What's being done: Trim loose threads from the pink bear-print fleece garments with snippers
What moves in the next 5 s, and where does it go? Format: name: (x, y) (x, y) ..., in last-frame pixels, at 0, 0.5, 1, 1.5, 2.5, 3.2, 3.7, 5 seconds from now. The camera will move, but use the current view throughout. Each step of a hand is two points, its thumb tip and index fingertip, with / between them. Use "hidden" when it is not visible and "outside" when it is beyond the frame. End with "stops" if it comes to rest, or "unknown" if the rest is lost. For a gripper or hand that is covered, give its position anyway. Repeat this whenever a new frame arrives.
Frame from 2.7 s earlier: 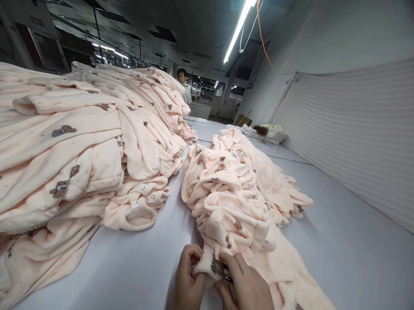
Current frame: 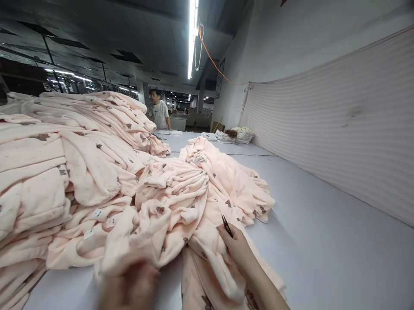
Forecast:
black thread snippers: (227, 227) (241, 243) (228, 272) (224, 263) (228, 257) (247, 291) (251, 292) (237, 274)
pink bear-print fleece garment: (142, 232) (142, 247) stops
pink bear-print fleece garment: (213, 254) (215, 254) (215, 251) (211, 250) (212, 253) (234, 250) (230, 257) (228, 257)
left hand: (158, 266)/(149, 251) (202, 270)/(197, 259) (189, 276)/(197, 284) (194, 275)/(198, 271) (202, 253)/(211, 251) (222, 228)/(222, 220) (220, 281)/(220, 276) (216, 259)/(231, 257)
right hand: (219, 224)/(219, 233) (227, 239)/(230, 241) (221, 275)/(216, 267) (219, 267)/(217, 253) (222, 261)/(217, 255) (243, 293)/(238, 294) (244, 289)/(241, 289) (236, 278)/(231, 264)

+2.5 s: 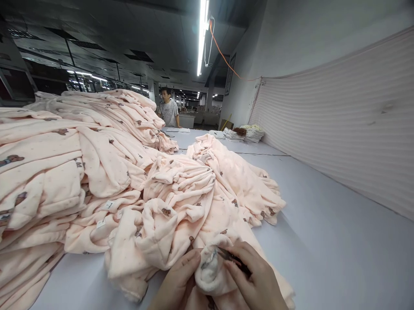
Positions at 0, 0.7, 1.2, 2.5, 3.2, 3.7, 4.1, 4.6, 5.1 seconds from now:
black thread snippers: (233, 259) (252, 296) (256, 298) (242, 277) (237, 278) (250, 263) (243, 269) (243, 299) (248, 288)
pink bear-print fleece garment: (217, 254) (238, 252) (232, 259) (230, 258) (229, 257) (230, 259) stops
left hand: (206, 252)/(215, 251) (228, 229)/(228, 220) (224, 283)/(225, 278) (221, 260)/(236, 259) (226, 259)/(240, 258) (228, 253)/(238, 256) (229, 249)/(237, 252) (220, 253)/(218, 254) (224, 286)/(227, 278)
right hand: (227, 262)/(221, 255) (248, 297)/(242, 298) (249, 294)/(246, 293) (241, 281)/(236, 267) (241, 280)/(234, 267) (246, 265)/(239, 260) (246, 269)/(240, 262) (245, 306)/(243, 309) (240, 294)/(233, 279)

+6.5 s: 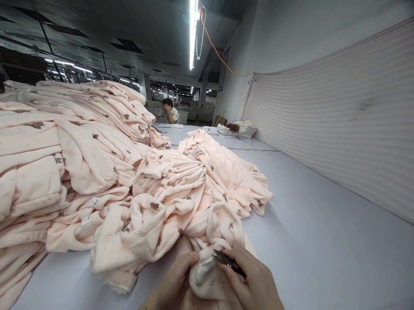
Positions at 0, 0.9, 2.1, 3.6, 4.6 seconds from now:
black thread snippers: (230, 263) (239, 251) (223, 277) hidden (199, 285)
pink bear-print fleece garment: (213, 250) (215, 244) (208, 244) (210, 257) (199, 254)
left hand: (203, 254)/(216, 254) (221, 271)/(219, 258) (198, 256)/(200, 246) (199, 235)/(210, 232) (177, 277)/(177, 272)
right hand: (223, 261)/(220, 256) (228, 249)/(222, 242) (222, 280)/(216, 259) unknown

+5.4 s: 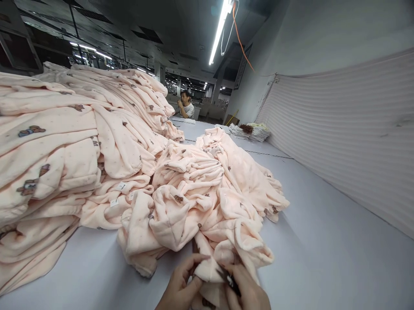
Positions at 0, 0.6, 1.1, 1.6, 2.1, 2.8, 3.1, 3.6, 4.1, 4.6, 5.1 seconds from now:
black thread snippers: (230, 281) (232, 269) (224, 264) (233, 262) (242, 261) (228, 259) (237, 243) (227, 249) (222, 250) (293, 224) hidden
pink bear-print fleece garment: (221, 251) (221, 249) (223, 252) (233, 252) (223, 251) (216, 241) (219, 241) (216, 236) (221, 235) (256, 219) (238, 207)
left hand: (207, 271)/(209, 263) (206, 253)/(216, 257) (213, 250)/(225, 264) (215, 238)/(218, 235) (210, 262)/(214, 259) (208, 262)/(208, 258) (213, 258)/(214, 259) (207, 241)/(217, 243) (200, 232)/(217, 243) (241, 195)/(246, 206) (235, 205)/(234, 208)
right hand: (232, 278)/(223, 261) (226, 268)/(221, 258) (230, 268)/(225, 258) unknown

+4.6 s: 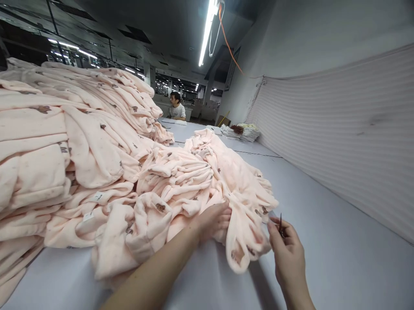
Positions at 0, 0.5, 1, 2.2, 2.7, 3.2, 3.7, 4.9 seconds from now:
black thread snippers: (281, 227) hidden hidden (274, 302) outside (264, 291) (256, 301) outside
pink bear-print fleece garment: (241, 228) (226, 211) (204, 244) (214, 277) (214, 277) (214, 277) (214, 277) hidden
pink bear-print fleece garment: (236, 171) (236, 171) hidden (245, 246) (249, 241) (253, 242) (257, 248) (274, 255)
pink bear-print fleece garment: hidden hidden (273, 267) (273, 267) (273, 267) (273, 267) (273, 267) (252, 264)
left hand: (228, 200)/(234, 210) (225, 209)/(224, 212) (194, 274)/(197, 271) unknown

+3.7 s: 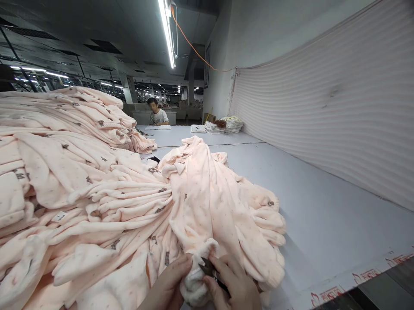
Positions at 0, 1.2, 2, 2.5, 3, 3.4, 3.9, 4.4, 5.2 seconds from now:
black thread snippers: (212, 272) (243, 283) (265, 261) (265, 267) (274, 275) (299, 269) (286, 261) (289, 267) (292, 273)
pink bear-print fleece garment: (199, 226) (197, 226) (212, 211) (212, 211) (212, 211) (212, 211) (212, 211) (212, 211) (201, 219)
pink bear-print fleece garment: (254, 243) (231, 246) (230, 240) (232, 243) (237, 240) (249, 249) (250, 252) (253, 254) (249, 254)
left hand: (196, 259)/(203, 260) (187, 278)/(184, 292) (228, 267)/(226, 243) (231, 248)/(238, 265) (243, 257)/(244, 269) (231, 291)/(235, 292) (252, 305)/(244, 251) (249, 267)/(255, 267) (213, 271)/(206, 284)
right hand: (210, 275)/(207, 258) (235, 278)/(232, 265) (255, 252)/(245, 253) (254, 258)/(253, 258) (268, 272)/(262, 258) (287, 266)/(279, 259) (269, 255)/(270, 269) (278, 258)/(281, 259) (280, 271)/(274, 262)

